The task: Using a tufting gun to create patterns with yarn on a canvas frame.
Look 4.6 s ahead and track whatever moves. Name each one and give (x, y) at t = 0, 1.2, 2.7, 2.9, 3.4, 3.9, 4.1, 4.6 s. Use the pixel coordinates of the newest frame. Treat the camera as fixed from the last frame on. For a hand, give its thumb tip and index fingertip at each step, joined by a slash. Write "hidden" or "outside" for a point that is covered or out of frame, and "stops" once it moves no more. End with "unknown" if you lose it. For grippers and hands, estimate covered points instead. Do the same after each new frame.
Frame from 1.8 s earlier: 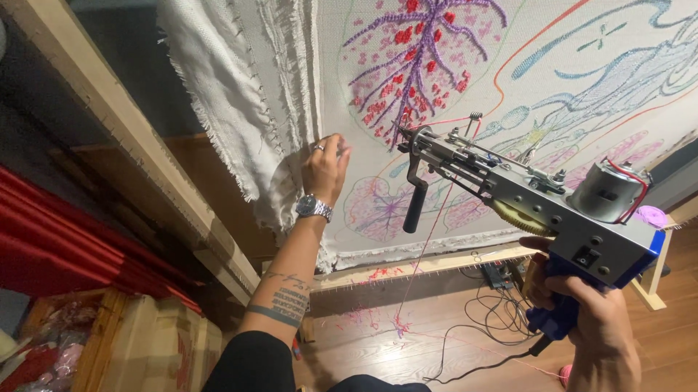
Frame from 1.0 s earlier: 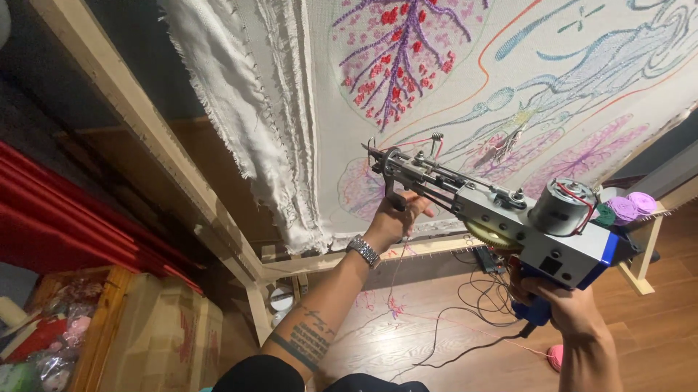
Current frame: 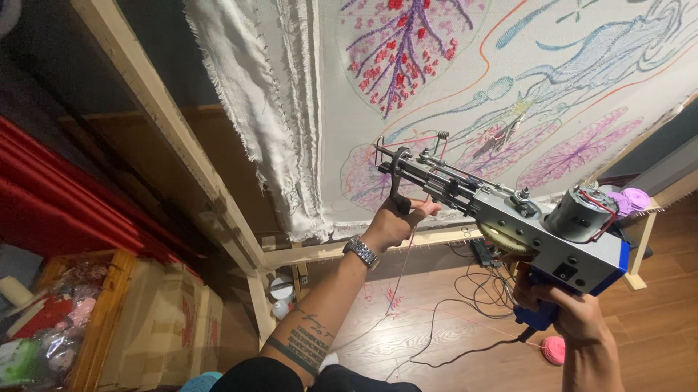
silver and blue tufting gun: (508, 222) (461, 162) (410, 150) (417, 150) (466, 167) (478, 170) (475, 169) (470, 169)
left hand: (430, 207)/(437, 207) (392, 147)/(397, 146) (380, 127)/(381, 132) (384, 133)/(388, 129) (393, 149)/(401, 151) (400, 144)/(407, 151) (399, 146)/(407, 151) (396, 146)/(403, 154)
right hand: (540, 293)/(534, 277) (452, 231)/(440, 197) (398, 212)/(399, 185) (405, 216)/(407, 184) (469, 243)/(466, 213) (468, 248)/(457, 207) (464, 246)/(451, 208) (462, 244)/(447, 212)

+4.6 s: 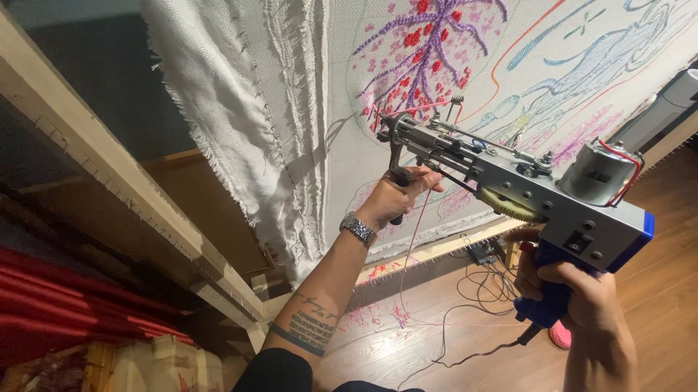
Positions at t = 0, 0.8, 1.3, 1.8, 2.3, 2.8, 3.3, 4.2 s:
silver and blue tufting gun: (527, 194) (513, 192) (509, 190) (453, 181) (444, 177) (465, 174) (518, 196) (509, 200)
left hand: (435, 176)/(439, 182) (432, 184)/(435, 187) (429, 184)/(431, 182) (410, 165)/(407, 161) (404, 155)/(401, 158) (412, 156)/(411, 152) (440, 178)/(439, 175) (441, 188)/(439, 190)
right hand: (542, 274)/(515, 241) (531, 271)/(506, 238) (528, 268)/(501, 233) (469, 257)/(461, 226) (457, 248)/(448, 219) (475, 249)/(463, 213) (534, 277)/(514, 235) (532, 277)/(514, 247)

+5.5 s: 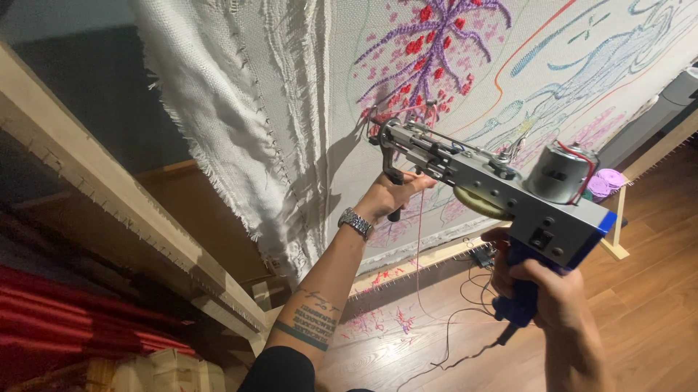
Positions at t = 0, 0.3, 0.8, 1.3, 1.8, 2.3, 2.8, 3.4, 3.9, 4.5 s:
silver and blue tufting gun: (493, 196) (460, 193) (488, 200) (503, 204) (498, 200) (438, 192) (438, 190) (452, 185) (494, 192) (527, 202)
left hand: (428, 183)/(429, 186) (416, 174)/(412, 184) (421, 183)/(417, 185) (428, 191)/(426, 187) (426, 186)/(426, 188) (395, 168)/(392, 171) (396, 163)/(393, 165) (401, 162)/(395, 166) (423, 175)/(417, 180) (442, 185)/(435, 192)
right hand: (514, 269)/(492, 236) (476, 273)/(463, 237) (508, 275)/(491, 245) (523, 278)/(497, 243) (517, 274)/(492, 244) (460, 263)/(461, 242) (452, 261)/(441, 230) (462, 257)/(447, 221) (516, 272)/(491, 240) (544, 289)/(517, 242)

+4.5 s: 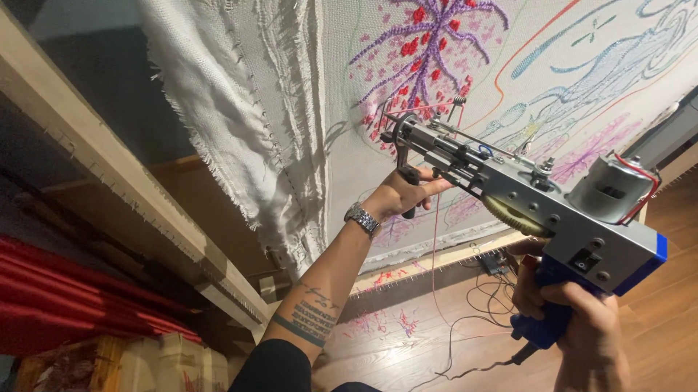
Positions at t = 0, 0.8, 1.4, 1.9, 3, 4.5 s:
silver and blue tufting gun: (532, 206) (548, 218) (541, 219) (526, 217) (515, 202) (452, 180)
left hand: (447, 186)/(441, 193) (404, 155)/(393, 150) (371, 110)/(373, 105) (369, 138)/(364, 158) (440, 190)/(443, 188) (400, 164)/(397, 167)
right hand: (545, 293)/(520, 245) (554, 301)/(531, 257) (552, 303)/(532, 262) (543, 301)/(520, 259) (532, 284)/(505, 247) (445, 254)/(433, 226)

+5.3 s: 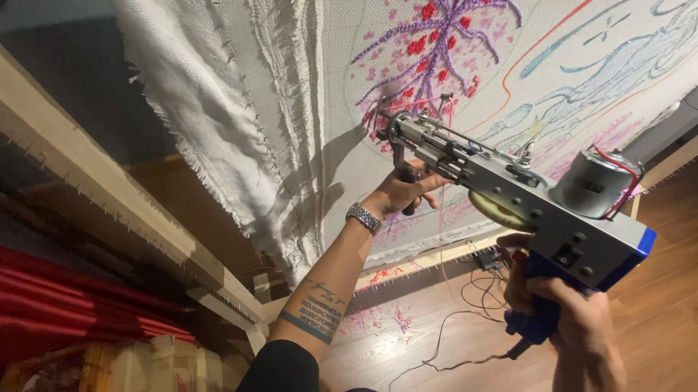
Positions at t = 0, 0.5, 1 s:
silver and blue tufting gun: (515, 200) (555, 206) (514, 203)
left hand: (442, 183)/(445, 182) (465, 174)/(464, 173) (443, 196)/(444, 195)
right hand: (530, 287)/(509, 245) (562, 300)/(533, 250) (534, 294)/(505, 252)

